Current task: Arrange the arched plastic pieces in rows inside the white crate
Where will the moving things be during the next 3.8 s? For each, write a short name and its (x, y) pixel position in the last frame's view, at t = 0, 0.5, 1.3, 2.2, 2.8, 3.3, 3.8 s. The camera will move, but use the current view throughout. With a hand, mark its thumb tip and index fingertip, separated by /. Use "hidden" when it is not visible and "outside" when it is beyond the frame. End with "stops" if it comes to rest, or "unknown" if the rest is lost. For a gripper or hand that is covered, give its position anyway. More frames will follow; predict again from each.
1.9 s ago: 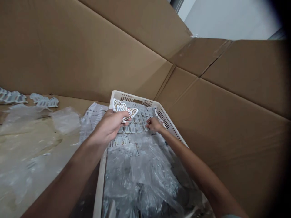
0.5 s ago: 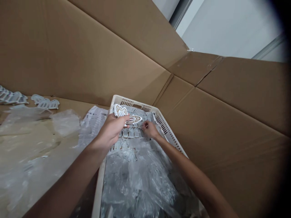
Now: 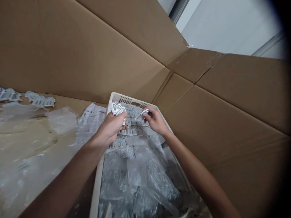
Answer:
bunch of white arched plastic pieces: (118, 111) (121, 113) (124, 113) (122, 114) (124, 115) (126, 114) (123, 111)
white arched plastic piece: hidden (130, 118) (133, 114) (152, 130) hidden hidden hidden
white arched plastic piece: hidden hidden hidden (132, 116) (134, 115) (136, 115) (158, 121)
left hand: (129, 115)/(127, 114) (134, 118)/(131, 117) (134, 117)/(133, 114) (133, 114)/(132, 117) (135, 117)/(133, 118) (134, 116)/(134, 121) (130, 111)/(128, 116)

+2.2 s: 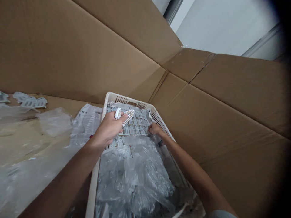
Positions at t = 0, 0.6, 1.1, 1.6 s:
white arched plastic piece: (129, 116) (131, 115) (132, 115) (155, 120)
right hand: (149, 132)/(148, 130) (146, 126)/(147, 127) (128, 122)/(135, 119) (155, 123)/(154, 124)

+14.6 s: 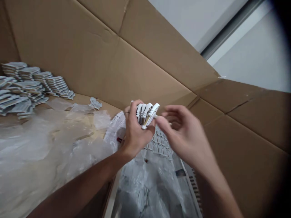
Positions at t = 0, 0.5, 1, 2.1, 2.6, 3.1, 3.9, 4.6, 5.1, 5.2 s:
stack of white arched plastic pieces: (144, 114) (139, 107) (139, 105) (143, 111) (137, 105) (143, 114) (143, 114) (149, 119) (147, 119) (146, 118)
white arched plastic piece: (152, 115) (174, 113) (138, 151) stops
white arched plastic piece: hidden hidden hidden (171, 111) (145, 153) (142, 152) stops
white arched plastic piece: hidden hidden hidden hidden hidden (150, 115) (154, 149) (147, 155) stops
white arched plastic piece: hidden hidden hidden hidden hidden hidden hidden (158, 126) (166, 137) (159, 146)
left hand: (153, 120)/(145, 106) (147, 112)/(141, 100) (149, 113)/(142, 107) (154, 118)/(146, 101) (150, 113)/(140, 100) (156, 123)/(148, 109) (151, 126)/(149, 108) (160, 129)/(158, 117) (155, 128)/(153, 120) (153, 126)/(151, 118)
right hand: (153, 117)/(158, 113) (168, 107)/(163, 101) (137, 150)/(139, 148) (167, 108)/(163, 108) (144, 151)/(148, 148) (153, 133)/(154, 138) (156, 148)/(158, 147) (161, 123)/(160, 130) (163, 135)/(166, 141) (157, 147)/(162, 151)

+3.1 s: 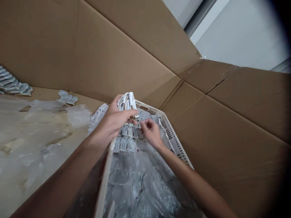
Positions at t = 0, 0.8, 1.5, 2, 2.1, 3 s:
stack of white arched plastic pieces: (126, 104) (125, 104) (133, 109) (130, 109) (129, 107) (134, 110)
white arched plastic piece: (133, 104) (144, 137) (137, 145) stops
white arched plastic piece: hidden hidden (143, 114) (154, 125) (148, 134) (143, 145)
left hand: (141, 111)/(131, 97) (137, 115)/(132, 96) (146, 118)/(143, 105) (141, 117)/(137, 109) (139, 116)/(135, 107) (140, 119)/(138, 116)
right hand: (140, 123)/(141, 127) (146, 136)/(147, 135) (147, 111)/(146, 119) (150, 123)/(154, 128) (146, 135)/(151, 138) (143, 143)/(144, 143)

